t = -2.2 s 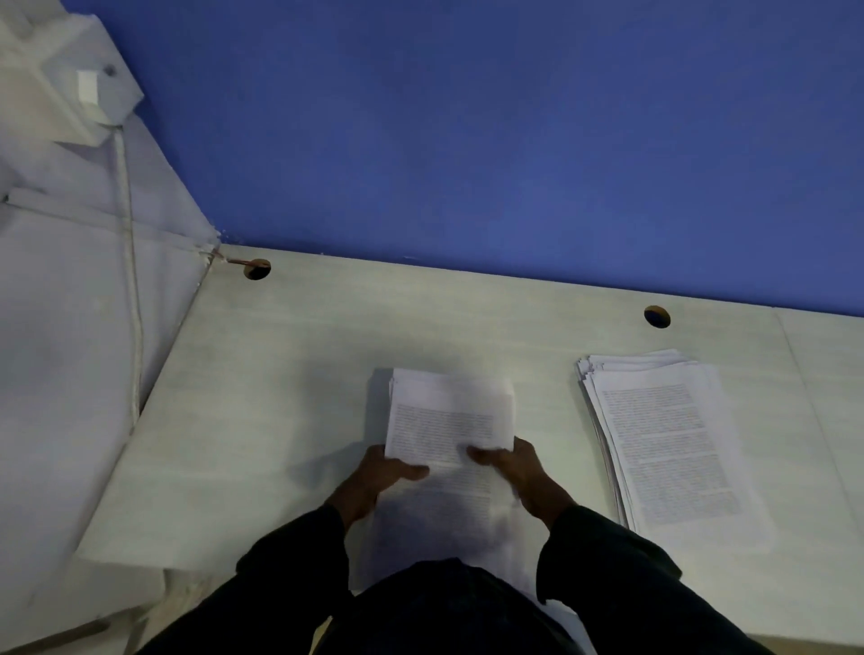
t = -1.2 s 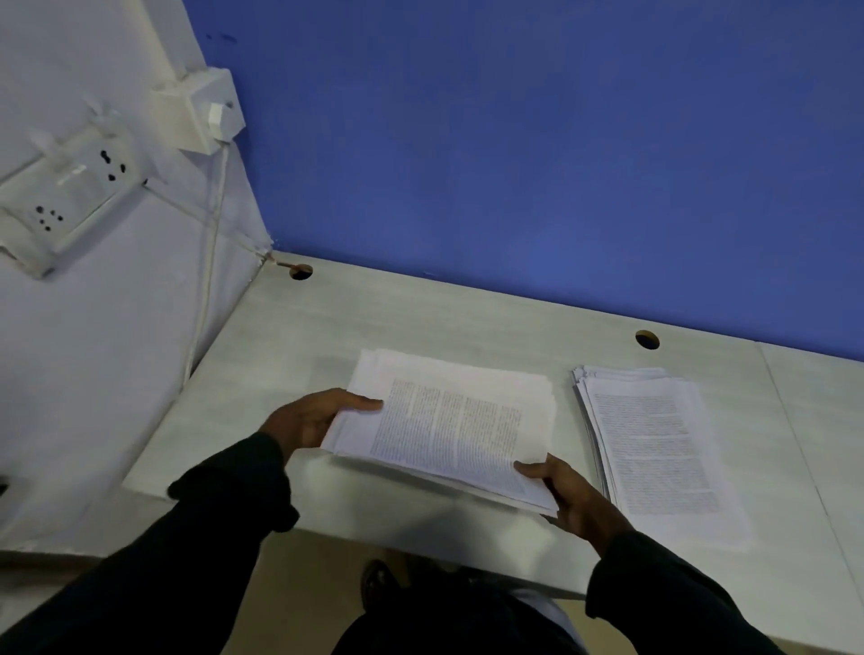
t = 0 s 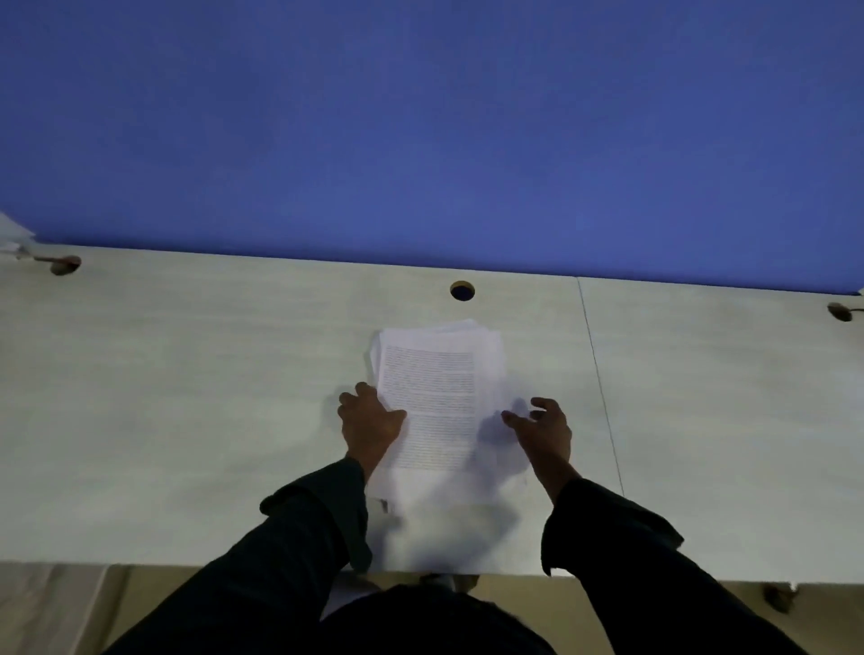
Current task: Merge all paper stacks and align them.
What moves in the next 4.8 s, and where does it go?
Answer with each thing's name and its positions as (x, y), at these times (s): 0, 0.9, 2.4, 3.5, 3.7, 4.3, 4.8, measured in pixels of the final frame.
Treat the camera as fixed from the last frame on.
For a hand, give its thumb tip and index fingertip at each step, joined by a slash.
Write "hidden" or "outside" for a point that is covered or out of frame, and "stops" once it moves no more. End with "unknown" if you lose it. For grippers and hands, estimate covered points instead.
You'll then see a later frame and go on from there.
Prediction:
stack of printed papers: (439, 412) (434, 407) (393, 351) (391, 359) (390, 363) (383, 366) (378, 374)
left hand: (410, 414)/(377, 405) (424, 387)/(405, 393) (322, 284)/(320, 293) (331, 291)/(325, 296) (327, 290)/(322, 297) (337, 288)/(308, 290) (301, 310)/(306, 314)
right hand: (498, 413)/(528, 407) (451, 408)/(501, 400) (462, 292)/(456, 304) (449, 297)/(445, 304) (446, 299)/(442, 305) (422, 294)/(454, 293) (439, 326)/(455, 323)

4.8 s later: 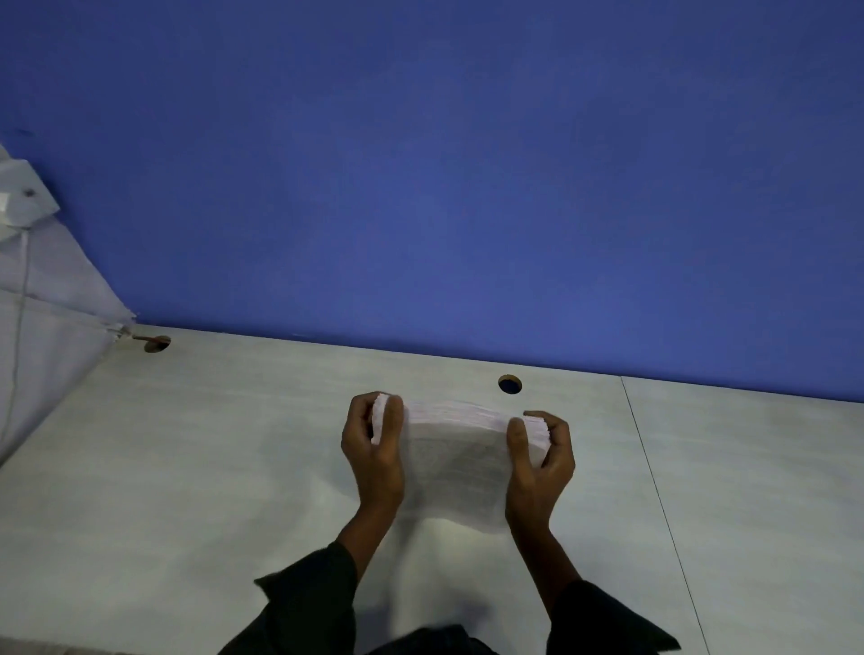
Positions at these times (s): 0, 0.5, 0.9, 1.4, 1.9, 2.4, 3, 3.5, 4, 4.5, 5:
stack of printed papers: (458, 462) (457, 462) (458, 461) (457, 450) (448, 455) (448, 450) (445, 461) (444, 383) (455, 428) (457, 450) (447, 464)
left hand: (395, 398)/(393, 401) (422, 396)/(385, 392) (427, 409)/(382, 388) (428, 433)/(410, 421) (421, 441)/(402, 409) (423, 432)/(405, 402) (417, 435)/(401, 419) (381, 379)/(373, 349) (411, 447)/(393, 427) (386, 465)/(386, 446) (393, 413)/(362, 416)
right hand: (517, 419)/(526, 416) (500, 408)/(520, 402) (499, 421)/(525, 409) (473, 443)/(500, 422) (472, 449)/(494, 423) (473, 433)/(492, 411) (435, 423)/(424, 394) (515, 369)/(519, 343) (493, 443)/(511, 430) (508, 460)/(522, 444) (505, 427)/(515, 430)

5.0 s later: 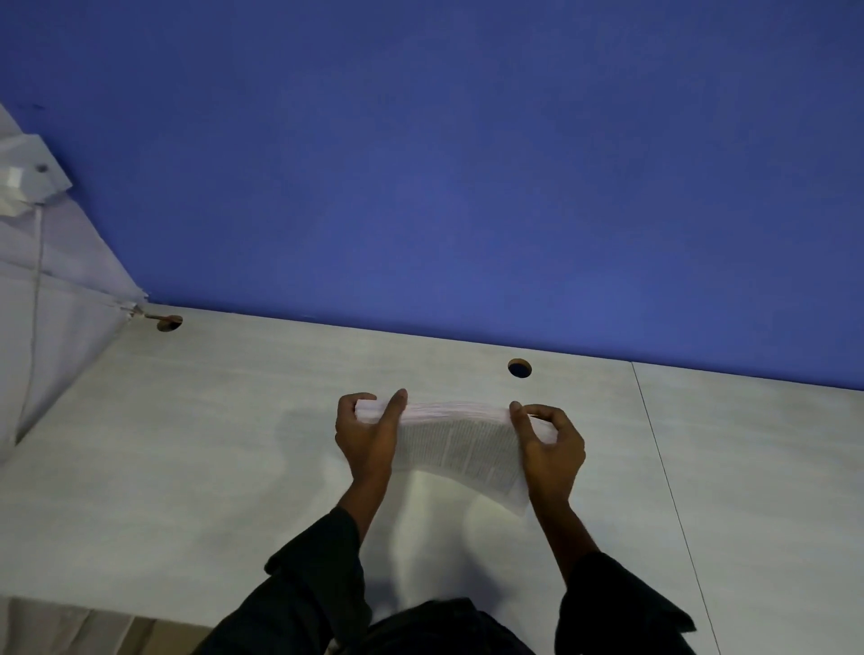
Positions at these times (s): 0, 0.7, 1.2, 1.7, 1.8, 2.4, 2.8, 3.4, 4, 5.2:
stack of printed papers: (458, 443) (451, 445) (443, 419) (462, 377) (462, 420) (462, 424) (462, 426) (458, 386) (468, 445) (462, 447)
left hand: (405, 392)/(373, 395) (403, 389)/(369, 383) (412, 437)/(390, 409) (441, 398)/(429, 387) (436, 431)/(425, 405) (431, 408)/(421, 380) (427, 404)/(421, 378) (403, 394)/(394, 362) (416, 463)/(409, 438) (413, 440)/(371, 452)
right hand: (517, 407)/(526, 411) (444, 441)/(443, 403) (454, 402)/(466, 388) (474, 402)/(487, 401) (477, 434)/(497, 421) (489, 417)/(510, 394) (486, 402)/(485, 374) (518, 365)/(525, 356) (506, 460)/(524, 449) (460, 429)/(466, 403)

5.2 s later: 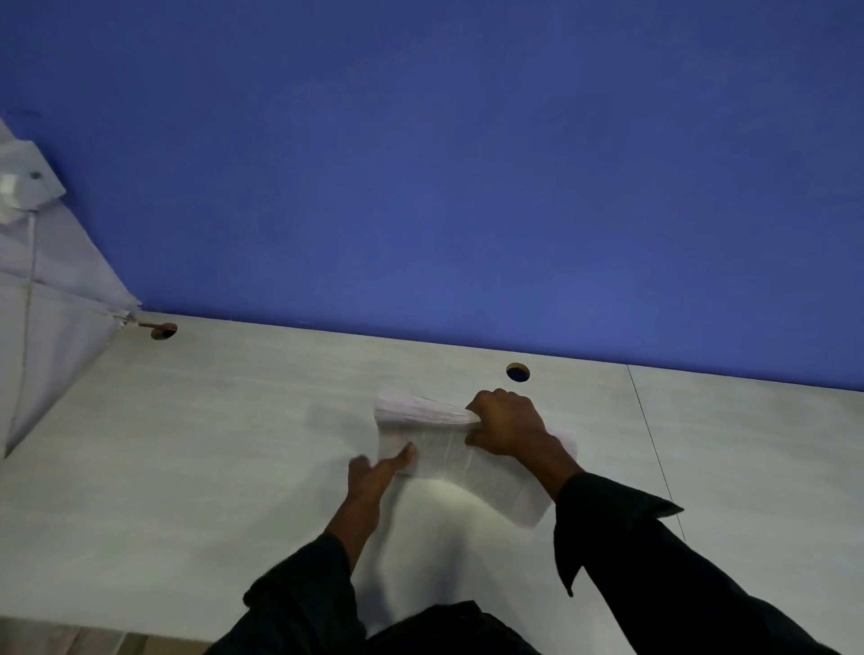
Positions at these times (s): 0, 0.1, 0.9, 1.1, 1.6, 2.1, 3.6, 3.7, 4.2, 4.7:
stack of printed papers: (466, 451) (463, 448) (477, 420) (475, 429) (467, 466) (466, 468) (460, 467) (464, 465) stops
left hand: (416, 445)/(374, 458) (424, 449)/(405, 460) (452, 433)/(439, 409) (448, 451)/(431, 436) (443, 468)/(432, 459) (420, 464)/(408, 453) (423, 466)/(416, 428) (425, 478)/(417, 428) (431, 486)/(429, 446) (429, 486)/(429, 448)
right hand: (464, 434)/(468, 407) (471, 428)/(480, 403) (494, 438)/(507, 421) (492, 447)/(506, 441) (493, 470)/(500, 461) (505, 481)/(516, 459) (442, 417)/(418, 387) (444, 419)/(422, 380) (470, 468)/(496, 402) (472, 469)/(490, 405)

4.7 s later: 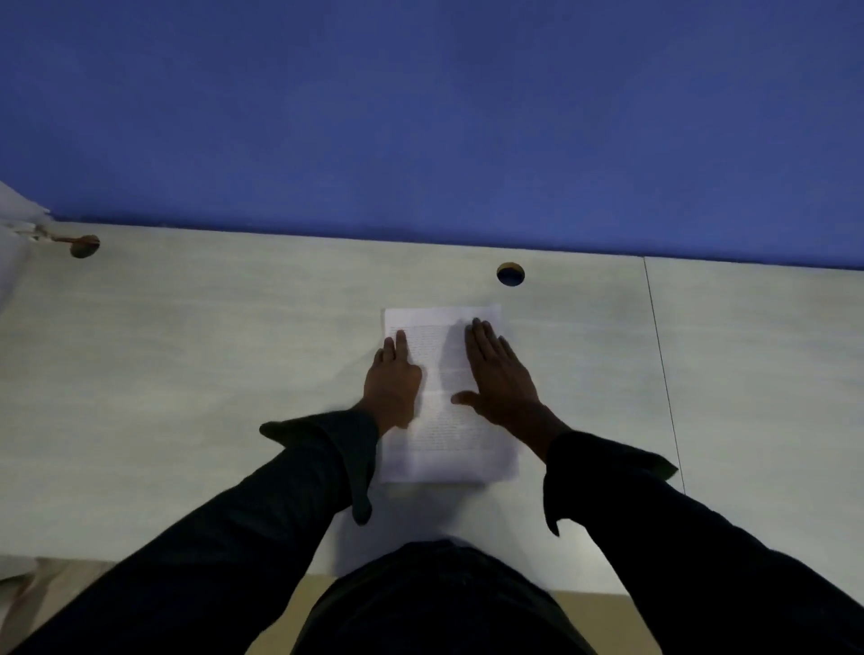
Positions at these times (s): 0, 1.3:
left hand: (405, 418)/(406, 375) (407, 430)/(412, 354)
right hand: (452, 398)/(473, 326) (420, 482)/(432, 443)

